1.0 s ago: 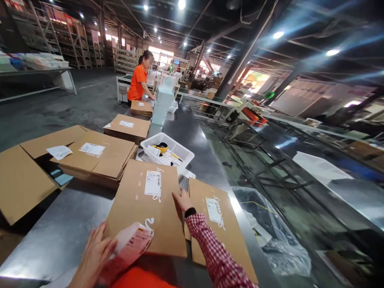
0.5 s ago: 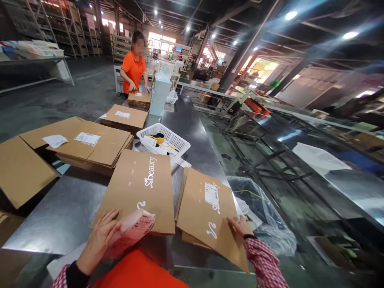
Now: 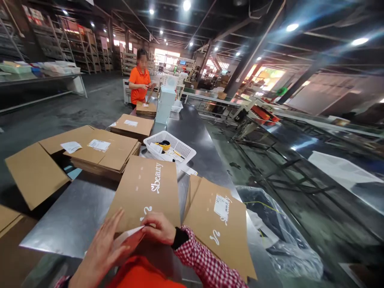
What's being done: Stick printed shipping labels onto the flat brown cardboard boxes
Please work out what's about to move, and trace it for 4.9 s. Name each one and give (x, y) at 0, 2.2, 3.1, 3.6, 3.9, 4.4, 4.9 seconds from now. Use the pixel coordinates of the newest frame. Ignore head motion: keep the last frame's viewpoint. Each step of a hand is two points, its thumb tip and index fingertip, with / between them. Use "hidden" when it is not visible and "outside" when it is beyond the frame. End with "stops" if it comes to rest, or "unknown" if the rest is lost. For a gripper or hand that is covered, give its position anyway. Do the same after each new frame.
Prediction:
strip of shipping labels: (129, 242) (128, 236) (118, 236) (134, 230) (134, 230) (135, 229) (136, 234)
flat brown cardboard box: (148, 196) (219, 229) (217, 222) (217, 222) (217, 222) (217, 222) hidden
flat brown cardboard box: hidden (148, 199) (148, 199) (148, 199) (148, 199) (150, 199) (215, 219)
white shipping label: hidden hidden (125, 229) (153, 180) (218, 202) stops
left hand: (125, 241)/(123, 216) (127, 216)/(129, 214) (119, 219)/(120, 214) (122, 225)/(126, 225) (121, 224)/(126, 225) (119, 226)/(122, 226) (121, 230)/(125, 228)
right hand: (142, 229)/(141, 231) (194, 212)/(198, 198) (128, 216)/(129, 219) (152, 176)/(154, 166) (139, 181)/(144, 165) (175, 186)/(177, 188) (223, 207)/(227, 205)

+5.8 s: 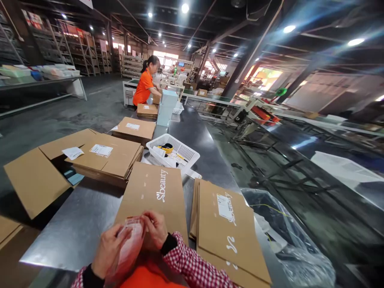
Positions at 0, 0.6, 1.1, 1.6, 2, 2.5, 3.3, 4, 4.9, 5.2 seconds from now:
strip of shipping labels: (128, 246) (127, 253) (124, 256) (143, 251) (115, 260) (138, 245) (135, 226) (129, 248) (142, 248) (150, 243)
flat brown cardboard box: (154, 200) (154, 200) (154, 206) (194, 218) (230, 228) (230, 228) (230, 228) (230, 228) hidden hidden
flat brown cardboard box: hidden hidden hidden (154, 202) (154, 202) (154, 202) (154, 202) (154, 202) (207, 228) (224, 236)
white shipping label: (132, 234) (156, 184) (221, 209) (221, 209) (221, 209) (221, 209) (221, 209) (221, 209) hidden hidden
white shipping label: hidden hidden hidden hidden hidden (141, 226) (139, 219) (155, 186) (214, 216) (214, 216)
left hand: (129, 228)/(132, 227) (124, 236)/(129, 231) (120, 237)/(123, 234) (139, 237)/(144, 233) (105, 235)/(101, 221) (139, 226)/(136, 216) (130, 218)/(131, 222) (128, 229)/(132, 231) (135, 232)/(139, 226) (138, 228)/(141, 224)
right hand: (143, 215)/(141, 219) (154, 184)/(160, 170) (177, 189)/(183, 188) unknown

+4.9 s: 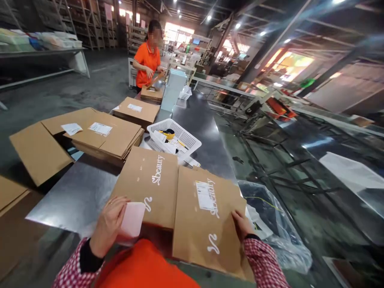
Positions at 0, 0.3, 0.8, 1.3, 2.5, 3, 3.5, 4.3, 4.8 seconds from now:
strip of shipping labels: (131, 221) (138, 217) (129, 220) (125, 212) (123, 221) (121, 225) (148, 228) (127, 224) (129, 210)
flat brown cardboard box: (197, 210) (213, 219) (213, 219) (213, 219) (213, 219) (213, 219) hidden hidden hidden
flat brown cardboard box: (148, 186) (148, 186) (148, 186) (148, 186) (148, 186) hidden hidden (221, 216) (221, 216)
white shipping label: hidden hidden hidden (127, 197) (149, 164) (214, 196) stops
left hand: (125, 206)/(131, 202) (127, 202)/(131, 199) (130, 212)/(131, 201) (126, 199)/(125, 190) (119, 208)/(126, 207) (115, 213)/(118, 212) (142, 215)/(148, 213) (132, 211)/(130, 202) (131, 195)/(128, 187)

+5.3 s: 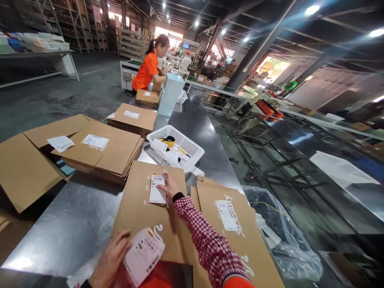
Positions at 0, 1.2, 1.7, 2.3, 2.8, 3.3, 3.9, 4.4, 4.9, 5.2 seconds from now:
strip of shipping labels: (143, 255) (160, 251) (150, 272) (138, 259) (143, 257) (138, 259) (149, 269) (170, 279) (139, 276) (137, 270)
flat brown cardboard box: (153, 212) (226, 238) (237, 238) (237, 238) (237, 238) (237, 238) (237, 238) hidden hidden hidden
flat brown cardboard box: hidden (152, 208) (152, 208) (152, 208) (152, 208) (152, 208) (179, 216) (236, 236) stops
white shipping label: (158, 189) (226, 216) (226, 216) (226, 216) (226, 216) (226, 216) (226, 216) hidden hidden hidden
white shipping label: hidden hidden hidden (140, 235) (154, 190) (228, 217) stops
left hand: (129, 243)/(132, 241) (146, 249)/(149, 237) (138, 260)/(135, 235) (135, 236)/(136, 235) (130, 246)/(133, 242) (129, 243)/(133, 244) (145, 252)/(146, 252) (161, 268)/(162, 265) (139, 275)/(134, 249) (135, 247)/(132, 233)
right hand: (158, 186)/(160, 175) (249, 226)/(252, 221) (161, 262)/(158, 247) (155, 222)/(155, 225) (156, 185)/(158, 176) (154, 185)/(156, 175) (206, 214)/(205, 206) (207, 250)/(202, 218) (153, 272)/(146, 253) (147, 246)/(148, 248)

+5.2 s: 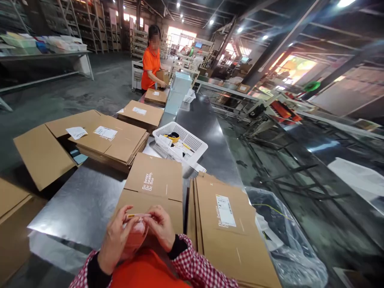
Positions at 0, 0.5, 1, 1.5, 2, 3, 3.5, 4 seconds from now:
strip of shipping labels: (134, 234) (133, 227) (128, 236) (124, 234) (152, 242) (135, 232) (129, 223) (135, 236)
flat brown cardboard box: (152, 192) (152, 192) (152, 192) (186, 210) (221, 229) (224, 226) stops
white shipping label: (137, 223) (161, 177) (155, 179) (218, 208) stops
white shipping label: hidden hidden hidden hidden hidden (140, 215) (135, 218) (156, 181)
left hand: (135, 216)/(132, 207) (124, 224)/(125, 228) (123, 222)/(131, 221) (117, 221)/(121, 220) (144, 232)/(147, 238) (137, 215)/(135, 205) (132, 204)/(130, 196) (126, 219)/(129, 222)
right hand: (145, 217)/(145, 220) (164, 171)/(165, 171) (153, 176)/(161, 166) unknown

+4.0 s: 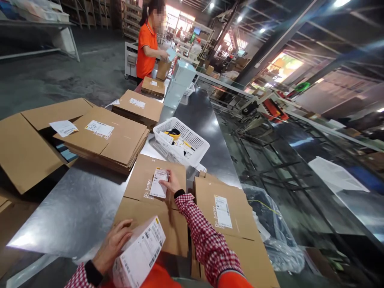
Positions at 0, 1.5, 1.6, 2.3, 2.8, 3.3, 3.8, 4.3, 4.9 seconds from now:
strip of shipping labels: (142, 253) (157, 269) (159, 273) (140, 277) (137, 250) (134, 257) (136, 247) (128, 238) (155, 258)
flat brown cardboard box: (153, 204) (229, 230) (230, 231) (230, 231) (230, 231) (230, 231) (230, 231) (230, 231) hidden
flat brown cardboard box: hidden (154, 201) (154, 201) (154, 201) (154, 201) (154, 201) (154, 201) (150, 203) (227, 230)
white shipping label: (159, 183) (223, 208) (223, 208) (223, 208) (223, 208) (223, 208) (223, 208) (223, 208) hidden
white shipping label: hidden hidden hidden (139, 240) (138, 232) (162, 184) (217, 209) stops
left hand: (130, 234)/(133, 235) (147, 249)/(150, 242) (147, 253)/(151, 245) (141, 252)/(135, 237) (139, 223)/(132, 210) (128, 234)/(130, 236) (129, 231)/(133, 227) (122, 223)/(122, 221) (139, 249)/(138, 243)

